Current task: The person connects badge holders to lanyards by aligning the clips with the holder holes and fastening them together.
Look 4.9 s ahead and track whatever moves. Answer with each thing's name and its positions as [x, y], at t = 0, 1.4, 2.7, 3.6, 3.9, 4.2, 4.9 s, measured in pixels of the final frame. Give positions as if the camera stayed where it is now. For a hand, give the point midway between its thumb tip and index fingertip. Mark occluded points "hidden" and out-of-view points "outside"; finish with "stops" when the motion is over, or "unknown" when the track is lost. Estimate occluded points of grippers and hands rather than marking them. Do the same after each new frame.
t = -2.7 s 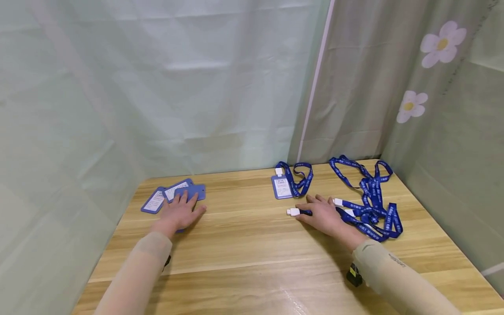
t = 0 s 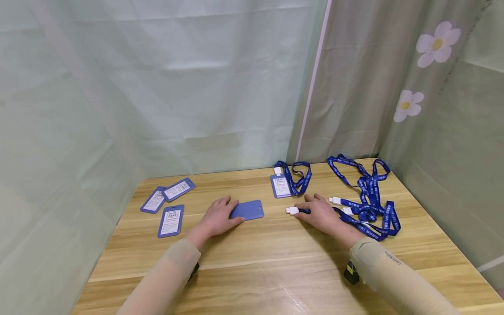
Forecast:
blue badge holder: [247, 211] [253, 221] [255, 220] stops
blue lanyard with white clip: [367, 229] [366, 229] [358, 227] [351, 225] stops
left hand: [232, 210] [236, 230] [235, 220] [237, 219] unknown
right hand: [287, 211] [287, 211] [281, 215] [276, 215] stops

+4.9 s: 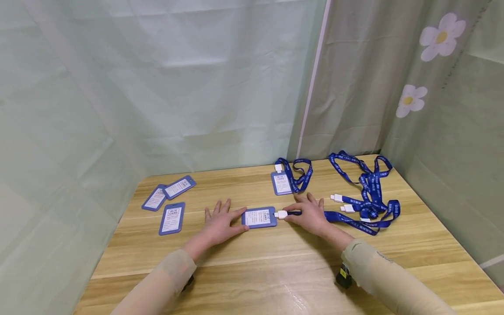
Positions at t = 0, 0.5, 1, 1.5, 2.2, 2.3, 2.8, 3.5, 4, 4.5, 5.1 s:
blue badge holder: [259, 217] [260, 217] [260, 218] [260, 218] [260, 217] [260, 218] [257, 218] [252, 218] [235, 217] [226, 212] [229, 207]
blue lanyard with white clip: [350, 222] [351, 222] [351, 222] [351, 222] [350, 222] [350, 222] [350, 222] [341, 220] [296, 214] [292, 212] [282, 208]

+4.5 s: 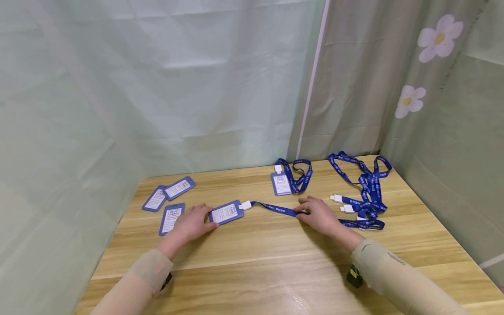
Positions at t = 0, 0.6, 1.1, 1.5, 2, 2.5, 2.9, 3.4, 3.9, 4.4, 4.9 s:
blue badge holder: [226, 213] [229, 208] [229, 209] [229, 207] [232, 201] [234, 199] [239, 197] [244, 193] [248, 193] [250, 190] [251, 187]
blue lanyard with white clip: [291, 213] [281, 209] [293, 214] [294, 213] [281, 209] [287, 214] [278, 213] [270, 205] [268, 207] [262, 202] [264, 196]
left hand: [206, 218] [210, 217] [211, 224] [211, 228] [224, 222] [225, 221] [232, 216] [240, 211] [243, 211] [245, 207] [246, 203]
right hand: [288, 214] [277, 212] [294, 218] [303, 223] [283, 218] [303, 230] [291, 221] [278, 214] [283, 217] [268, 210] [263, 204]

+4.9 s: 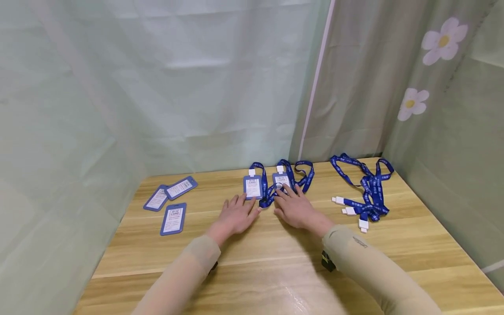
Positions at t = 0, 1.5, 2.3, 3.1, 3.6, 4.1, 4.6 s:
blue lanyard with white clip: [370, 210] [370, 210] [370, 210] [370, 210] [359, 212] [358, 211] [369, 193]
right hand: [265, 204] [292, 209] [327, 208] [344, 211] [342, 213] [343, 212] [346, 195]

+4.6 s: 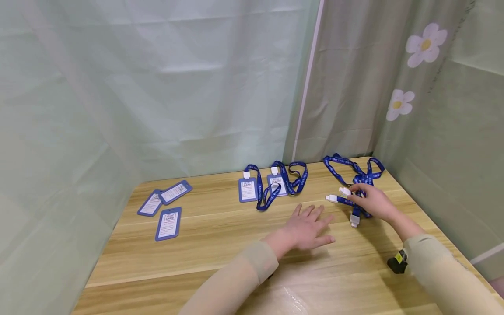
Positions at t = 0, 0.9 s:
blue lanyard with white clip: [361, 190] [379, 154]
left hand: [328, 227] [324, 205]
right hand: [340, 194] [386, 118]

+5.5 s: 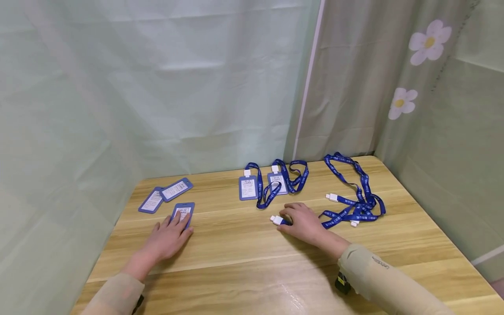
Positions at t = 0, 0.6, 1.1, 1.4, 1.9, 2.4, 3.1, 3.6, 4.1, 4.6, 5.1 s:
blue badge holder: [182, 216] [192, 215] [205, 216] [205, 215] [210, 218] [218, 223] [225, 225] [234, 226] [245, 227] [247, 226] hidden
left hand: [181, 223] [185, 220] [192, 220] [193, 221] [192, 221] [200, 227] [205, 227] [213, 228] [224, 227] [226, 228] unknown

